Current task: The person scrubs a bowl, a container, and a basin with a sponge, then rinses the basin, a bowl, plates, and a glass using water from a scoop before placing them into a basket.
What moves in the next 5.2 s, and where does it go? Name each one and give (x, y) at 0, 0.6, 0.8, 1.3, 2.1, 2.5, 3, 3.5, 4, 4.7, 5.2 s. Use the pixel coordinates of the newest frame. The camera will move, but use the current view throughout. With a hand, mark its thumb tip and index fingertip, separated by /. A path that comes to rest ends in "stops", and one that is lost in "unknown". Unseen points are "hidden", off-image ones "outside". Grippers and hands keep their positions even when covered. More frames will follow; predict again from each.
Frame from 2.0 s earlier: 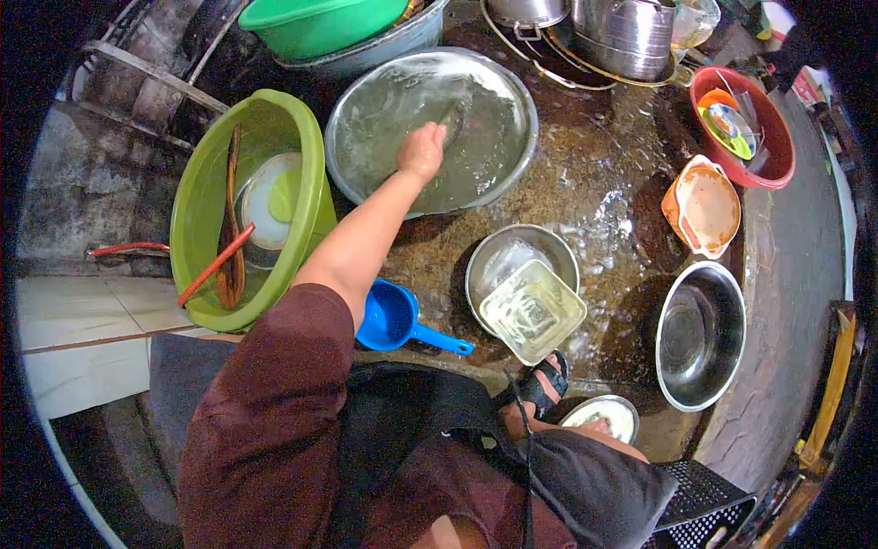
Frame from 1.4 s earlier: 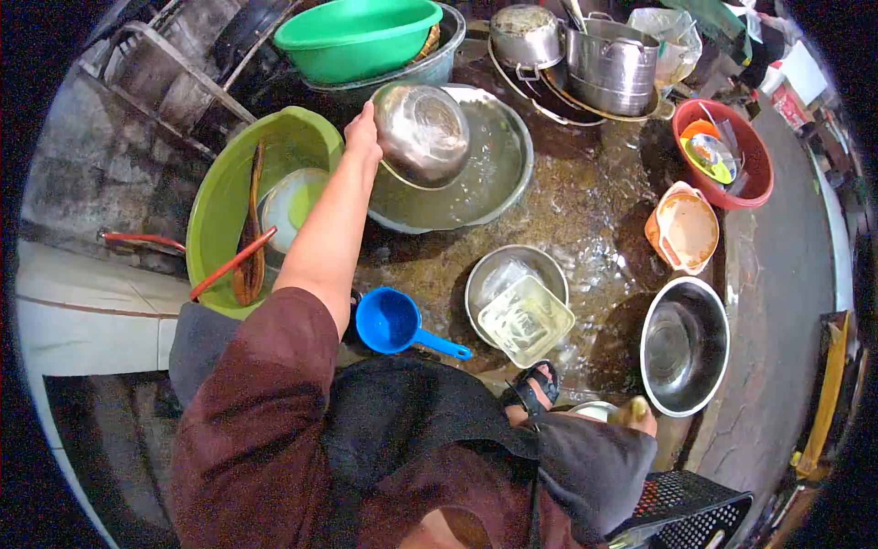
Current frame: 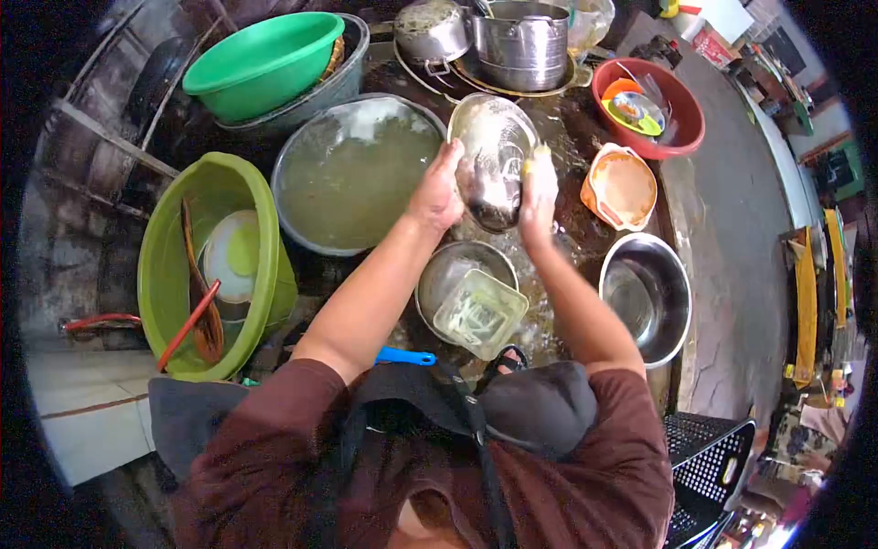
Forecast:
shiny steel bowl: (492, 159) (537, 173) (519, 172) (529, 240) (507, 247) (491, 270) (463, 291) (408, 281) stops
yellow sponge: (532, 159) (521, 216) (517, 233) (559, 225) (530, 242) (482, 303) (481, 331) (522, 279) (439, 209) (461, 206) (474, 186)
left hand: (459, 141)/(478, 135) (522, 189)/(529, 176) (528, 194)/(526, 183) (536, 193)/(518, 201) (475, 217)/(478, 208) (462, 233)/(461, 225) (327, 237)/(301, 230) (315, 232)/(310, 236) (319, 237)/(317, 240) (329, 243)/(327, 246) (312, 221)/(311, 223)
right hand: (529, 169)/(532, 154) (553, 195)/(530, 191) (538, 209)/(518, 204) (541, 239)/(543, 229) (526, 256)/(532, 242) (488, 325)/(489, 304) (484, 345)/(486, 324) (521, 273)/(515, 264) (433, 205)/(433, 204) (456, 199)/(457, 195) (471, 178)/(467, 178)

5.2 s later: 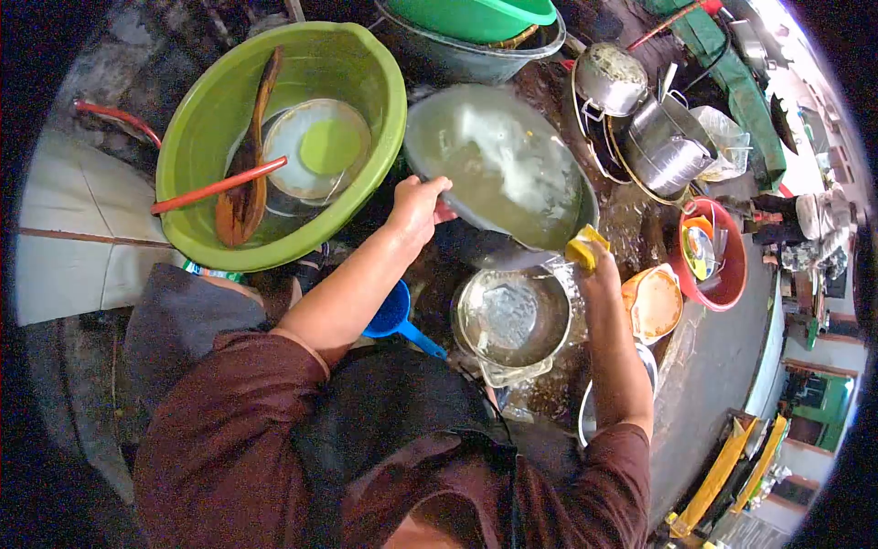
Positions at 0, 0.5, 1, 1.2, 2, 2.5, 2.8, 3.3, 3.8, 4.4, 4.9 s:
shiny steel bowl: (512, 312) (512, 312) (512, 312) (512, 312) (512, 312) (484, 248) (476, 247) (520, 327) (516, 337) (506, 354) (492, 337)
large grey plastic basin: (499, 174) (502, 173) (507, 173) (513, 169) (532, 176) (541, 183) (547, 183) (511, 180) (533, 194) (560, 190) (499, 191)
yellow sponge: (586, 247) (596, 234) (604, 214) (610, 209) (610, 239) (457, 274) (443, 281) (482, 361) (499, 370) (501, 383) (574, 391)
left hand: (449, 181)/(445, 181) (456, 172)/(457, 174) (465, 150)/(470, 156) (474, 137)/(479, 142) (522, 109)/(521, 117) (539, 99)/(537, 106) (549, 106)/(544, 112) (460, 139)/(457, 141) (496, 146)/(488, 138) (578, 119)/(567, 117) (428, 178)/(420, 179)
right hand: (590, 240)/(584, 236) (602, 223)/(597, 221) (613, 203)/(610, 202) (619, 198)/(616, 196) (614, 236)/(602, 230) (471, 280)/(468, 271) (457, 288)/(455, 278) (497, 373)/(493, 362) (499, 387)/(502, 369) (498, 401)/(500, 387) (569, 394)/(568, 382)

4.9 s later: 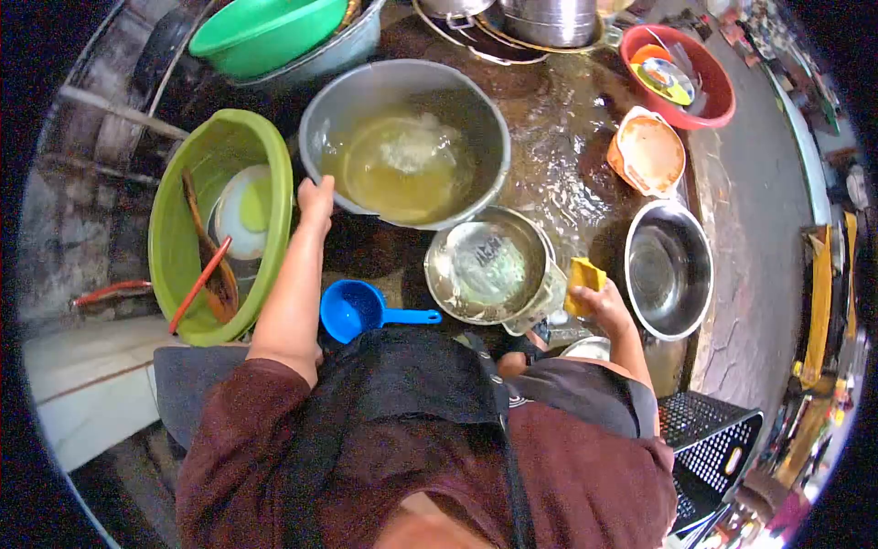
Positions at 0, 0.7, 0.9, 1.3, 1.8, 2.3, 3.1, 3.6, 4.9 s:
shiny steel bowl: (486, 266) (486, 266) (486, 266) (486, 266) (486, 266) (486, 266) (486, 266) (486, 266) (511, 275)
large grey plastic basin: (405, 144) (394, 162) stops
yellow sponge: (583, 285) (584, 287) (584, 295) (579, 269) (502, 155) (513, 172) (547, 200) (562, 214) (561, 261)
bunch of metal spoons: hidden hidden hidden hidden (483, 179) (508, 219) (524, 220) (530, 218) (496, 246)
left hand: (331, 177)/(330, 182) (428, 147)/(413, 131) (432, 158)/(419, 141) (416, 179)/(411, 178) (483, 178)/(487, 181) (513, 215)/(509, 227) (508, 233)/(505, 248) (509, 241)/(502, 257) (427, 201)/(425, 193)
right hand: (576, 291)/(574, 278) (578, 292)/(579, 277) (580, 302)/(582, 287) (573, 275)/(573, 260) (502, 166)/(511, 150) (515, 190)/(522, 168) (556, 193)/(550, 185) (558, 206)/(548, 205) (570, 277)/(566, 251)

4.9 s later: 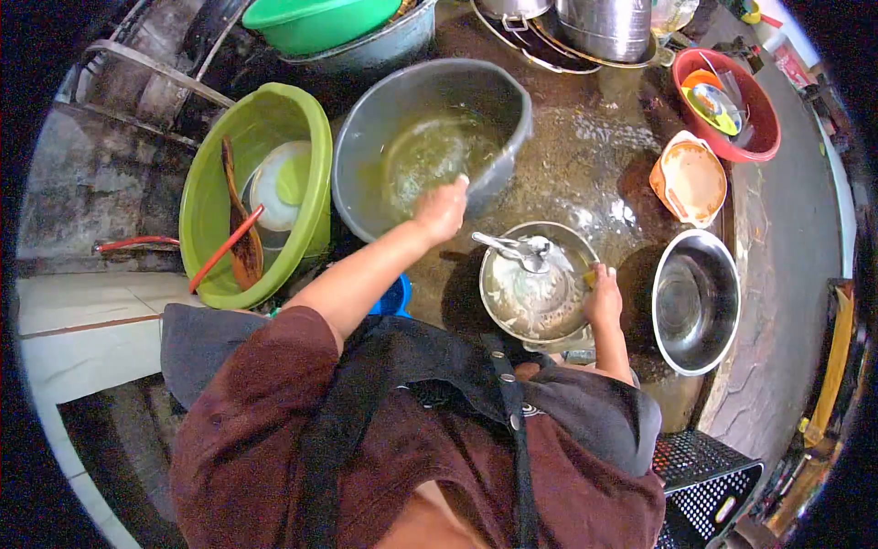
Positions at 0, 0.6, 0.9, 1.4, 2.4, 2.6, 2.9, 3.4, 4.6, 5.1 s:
shiny steel bowl: (539, 284) (557, 292) (567, 298) (565, 281) (592, 189) stops
large grey plastic basin: (432, 151) (397, 101) (388, 98) (420, 105) (453, 144) (479, 159) (469, 166) (475, 168) stops
yellow sponge: (591, 277) (609, 290) (619, 297) (617, 293) (510, 182) (451, 234) (452, 209) (393, 169) (464, 107) (484, 145)
left hand: (465, 197)/(463, 189) (351, 50)/(349, 51) (301, 59)/(309, 58) (368, 49)/(375, 48) (396, 200)/(375, 195) (397, 199)/(386, 177) (377, 195)/(370, 176) (380, 184)/(374, 178) (384, 179)/(383, 173) (381, 178)/(378, 171)
right hand: (598, 295)/(598, 267) (614, 309)/(617, 276) (619, 313)/(628, 282) (620, 305)/(625, 274) (504, 191)/(508, 187) (446, 240)/(449, 234) (461, 209)/(464, 207) (393, 180)/(394, 173) (451, 125)/(462, 112) (490, 163)/(489, 153)

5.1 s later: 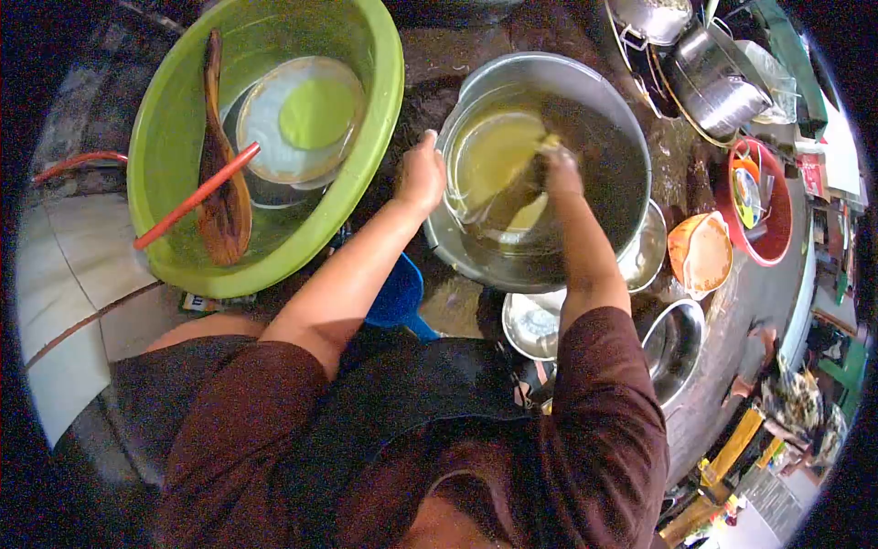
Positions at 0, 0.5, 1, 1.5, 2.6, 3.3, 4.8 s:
large grey plastic basin: (538, 172) (543, 174) (541, 175) (548, 177) (549, 188) (592, 186) (534, 162)
yellow sponge: (549, 145) (459, 228) (599, 79) (525, 233) (564, 218) (678, 221) (675, 85)
left hand: (437, 151)/(432, 138) (439, 148)/(433, 132) (450, 148)/(446, 133) (447, 147)/(444, 131) (507, 265)/(510, 232) (663, 174)/(638, 147) (574, 118)/(564, 63)
right hand: (548, 170)/(549, 156) (457, 235)/(467, 239) (576, 105)/(576, 94) (519, 225)/(530, 206) (555, 232)/(554, 211) (652, 253)/(690, 236) (672, 108)/(669, 98)

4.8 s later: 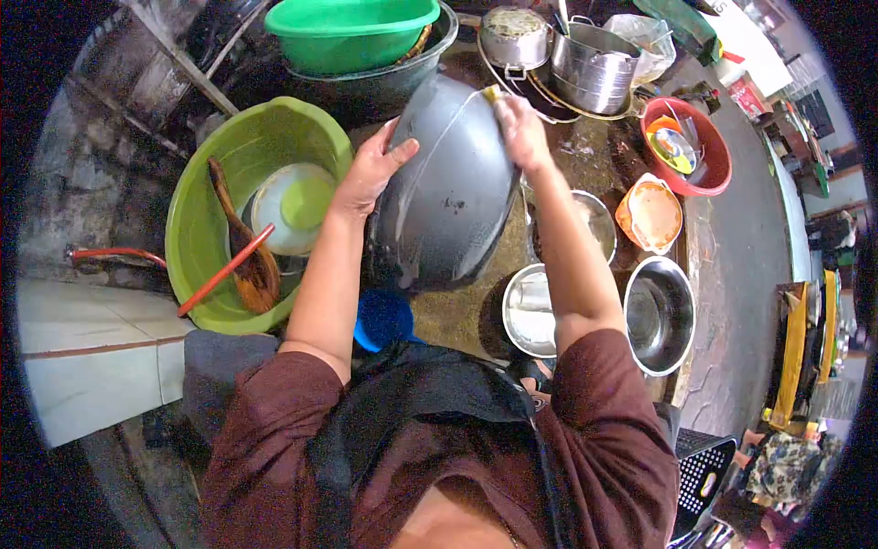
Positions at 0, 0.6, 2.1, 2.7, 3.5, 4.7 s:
large grey plastic basin: (442, 184) (478, 180) (482, 156) (449, 189) stops
yellow sponge: (494, 96) hidden (516, 232) hidden hidden hidden
blue plastic water scoop: (383, 320) (383, 320) (383, 320) (383, 320) (376, 323) (287, 172)
left hand: (418, 143)/(417, 121) (423, 149)/(421, 112) (493, 224)/(498, 189) (448, 243)/(450, 224) (272, 278)/(264, 233) (288, 250)/(289, 245)
right hand: (495, 110)/(498, 105) (548, 144)/(528, 143) (519, 225)/(509, 226) (625, 387)/(625, 382) (415, 338)/(414, 329) (303, 205)/(322, 204)

